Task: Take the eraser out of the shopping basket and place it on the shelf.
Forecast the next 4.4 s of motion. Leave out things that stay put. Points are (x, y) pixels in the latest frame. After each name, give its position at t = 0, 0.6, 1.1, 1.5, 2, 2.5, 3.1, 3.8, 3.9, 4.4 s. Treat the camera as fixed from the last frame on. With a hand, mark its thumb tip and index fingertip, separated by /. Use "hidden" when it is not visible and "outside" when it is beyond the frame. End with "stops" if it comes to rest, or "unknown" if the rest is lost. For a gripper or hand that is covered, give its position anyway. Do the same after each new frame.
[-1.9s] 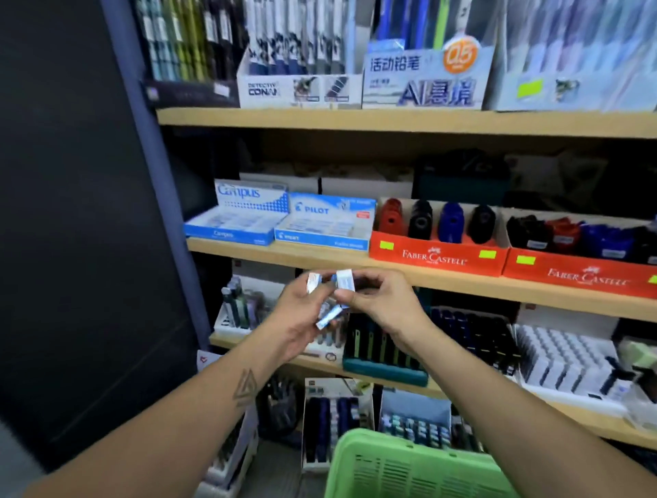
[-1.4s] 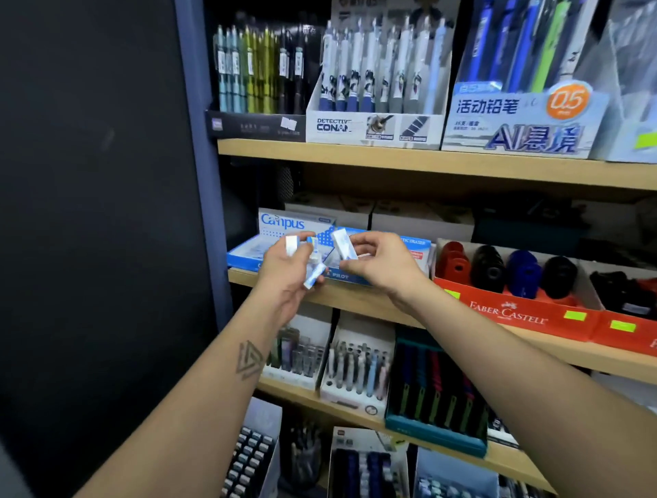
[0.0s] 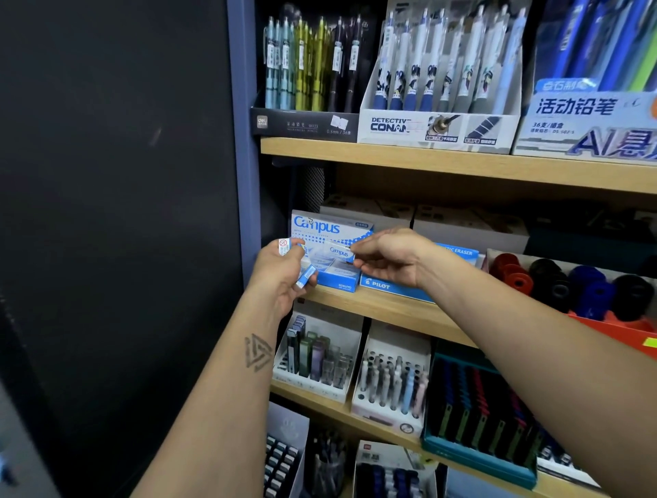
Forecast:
handful of white and blue erasers: (298, 261) (300, 263) (297, 262) (279, 260) (286, 263) (294, 264) (345, 280) (368, 273) (370, 273) (375, 284)
white and blue Campus eraser: (340, 253) (339, 266) (339, 264) hidden hidden hidden hidden hidden hidden hidden
white and blue Pilot eraser: hidden hidden hidden hidden (297, 251) (323, 255) (419, 253) hidden hidden hidden
left hand: (299, 251)/(305, 245) (302, 252)/(308, 247) (297, 249)/(303, 245) (281, 249)/(288, 245) (297, 251)/(295, 247) (305, 243)/(305, 248) (358, 240)/(349, 262) (370, 254)/(378, 264) (372, 255)/(379, 263) (383, 244)/(390, 273)
right hand: (353, 252)/(353, 250) (352, 256)/(354, 262) (355, 258)/(355, 254) (343, 266)/(345, 259) (321, 244)/(318, 238) (329, 265)/(322, 250) (426, 258)/(428, 251) (450, 261)/(446, 256) (448, 260)/(442, 253) (412, 254)/(399, 247)

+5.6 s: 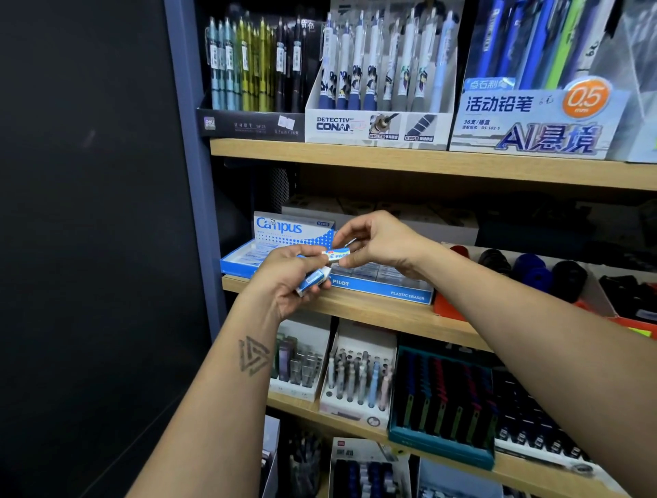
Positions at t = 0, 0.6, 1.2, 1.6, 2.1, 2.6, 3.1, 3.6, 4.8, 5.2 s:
handful of white and blue erasers: (313, 277) (337, 274) (341, 274) (319, 278) (283, 272) (258, 267) (230, 262) (245, 257) (294, 257) (338, 263)
white and blue Pilot eraser: (338, 254) (408, 270) hidden hidden hidden hidden hidden hidden hidden hidden
white and blue Campus eraser: hidden hidden (346, 263) (327, 253) (303, 242) (279, 232) (274, 247) hidden hidden hidden
white and blue Pilot eraser: hidden hidden hidden hidden hidden hidden hidden hidden (358, 249) (410, 276)
left hand: (327, 259)/(326, 255) (333, 266)/(339, 259) (342, 271)/(348, 260) (327, 260)/(325, 258) (290, 255)/(291, 253) (277, 253)/(279, 251) (236, 258)/(229, 244) (250, 252)/(247, 243) (296, 257)/(292, 244) (340, 265)/(340, 254)
right hand: (342, 268)/(338, 251) (414, 269)/(405, 260) (396, 259)/(388, 249) (338, 260)/(332, 249) (307, 244)/(312, 231) (282, 242)/(289, 238) (283, 249)/(283, 244) (272, 252)/(271, 247) (364, 248)/(369, 244) (413, 273)/(417, 262)

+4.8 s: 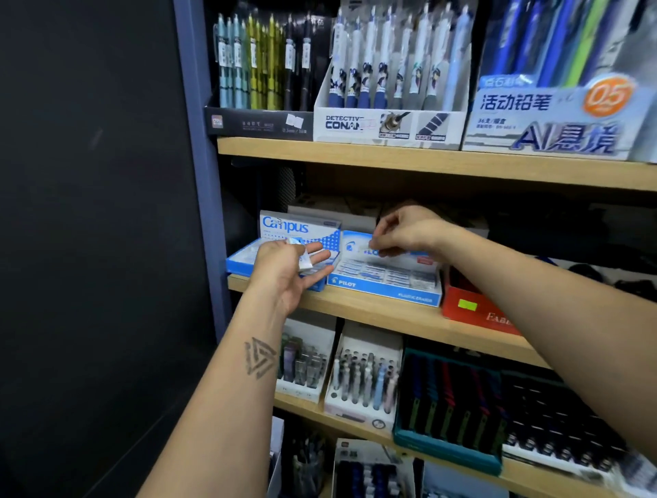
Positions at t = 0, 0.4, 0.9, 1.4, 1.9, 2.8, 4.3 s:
handful of white and blue erasers: (303, 258) (348, 265) (367, 263) (338, 252) (291, 256) hidden hidden
white and blue Pilot eraser: (368, 249) (421, 278) hidden hidden hidden hidden hidden
left hand: (305, 257)/(301, 244) (350, 266)/(350, 255) (373, 261)/(368, 253) (327, 263)/(312, 250) (263, 277)/(273, 261) (276, 269)/(287, 254) outside
right hand: (374, 249)/(379, 245) (424, 275)/(429, 264) (420, 280)/(412, 266) (341, 264)/(337, 250) (296, 255)/(302, 253) (305, 245)/(296, 249) outside

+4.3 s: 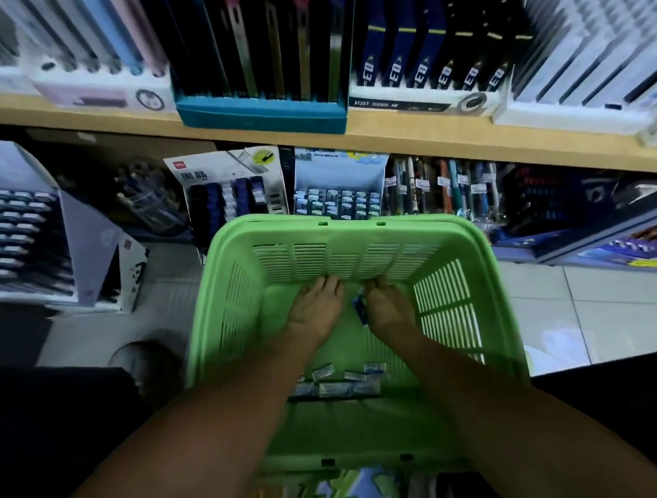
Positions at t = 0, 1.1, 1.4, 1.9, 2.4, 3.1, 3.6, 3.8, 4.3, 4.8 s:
handful of white and blue erasers: hidden hidden hidden hidden (322, 324) (313, 271) (277, 222) (203, 149) hidden hidden
white and blue Pilot eraser: hidden hidden hidden hidden hidden hidden (323, 209) (283, 122) hidden hidden
left hand: (320, 306)/(336, 282) (333, 394)/(344, 352) (331, 385)/(348, 347) (316, 363)/(336, 337) (324, 333)/(331, 323) (310, 239)/(335, 258) (292, 191)/(303, 206) (234, 109)/(244, 112) unknown
right hand: (371, 304)/(370, 291) (375, 384)/(352, 344) (368, 375)/(352, 339) (363, 376)/(349, 334) (335, 330)/(339, 318) (298, 310)/(297, 252) (273, 261)/(270, 174) (209, 169)/(218, 93) unknown

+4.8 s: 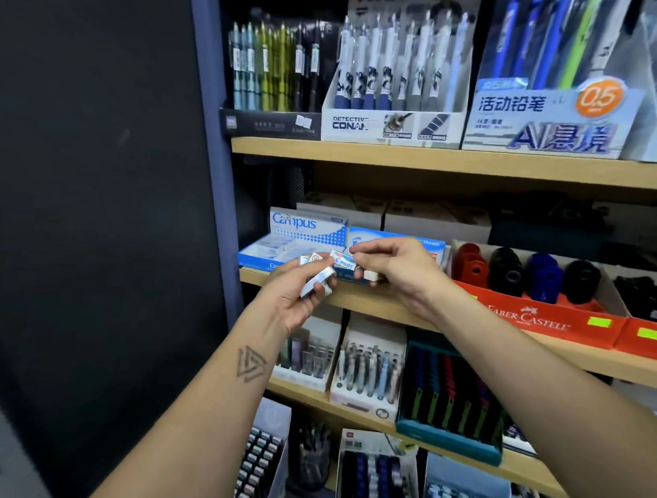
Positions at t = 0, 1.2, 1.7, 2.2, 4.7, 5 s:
handful of white and blue erasers: (316, 273) (359, 262) (359, 266) (363, 270) (307, 497) (297, 461)
white and blue Pilot eraser: hidden hidden hidden (384, 309) outside (323, 468)
left hand: (335, 262)/(332, 260) (377, 253)/(372, 251) (378, 257)/(372, 256) (380, 262)/(373, 261) outside (314, 473)/(307, 455)
right hand: (353, 259)/(353, 254) (433, 280)/(428, 263) (400, 268)/(412, 255) (367, 258)/(368, 261) outside (321, 483)/(322, 468)

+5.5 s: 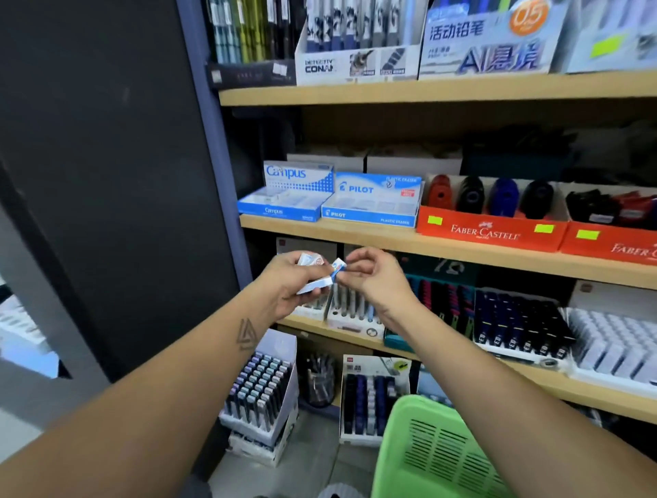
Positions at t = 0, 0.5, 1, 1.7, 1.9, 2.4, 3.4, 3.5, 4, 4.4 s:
handful of white and blue erasers: (313, 273) (341, 208) (355, 198) (346, 197) (347, 200) (306, 183) (233, 200) (228, 200) (244, 200) (260, 188)
white and blue Pilot eraser: (338, 268) (363, 194) (373, 185) hidden hidden hidden hidden hidden hidden hidden
white and blue Campus eraser: hidden hidden hidden hidden hidden (327, 191) (296, 177) (283, 186) hidden hidden
left hand: (335, 269)/(331, 266) (359, 200)/(356, 195) (372, 189)/(370, 184) (359, 187)/(358, 186) (359, 191)/(358, 189) (321, 179)/(319, 177) (237, 183)/(237, 185) (231, 183)/(231, 187) (253, 194)/(253, 185) (278, 188)/(274, 179)
right hand: (339, 277)/(345, 261) (365, 194)/(369, 187) (372, 202)/(369, 181) (405, 211)/(399, 208) (406, 212)/(400, 208) (333, 193)/(325, 176) (295, 186)/(298, 180) (287, 193)/(290, 187) (274, 196)/(266, 195) (278, 202)/(275, 184)

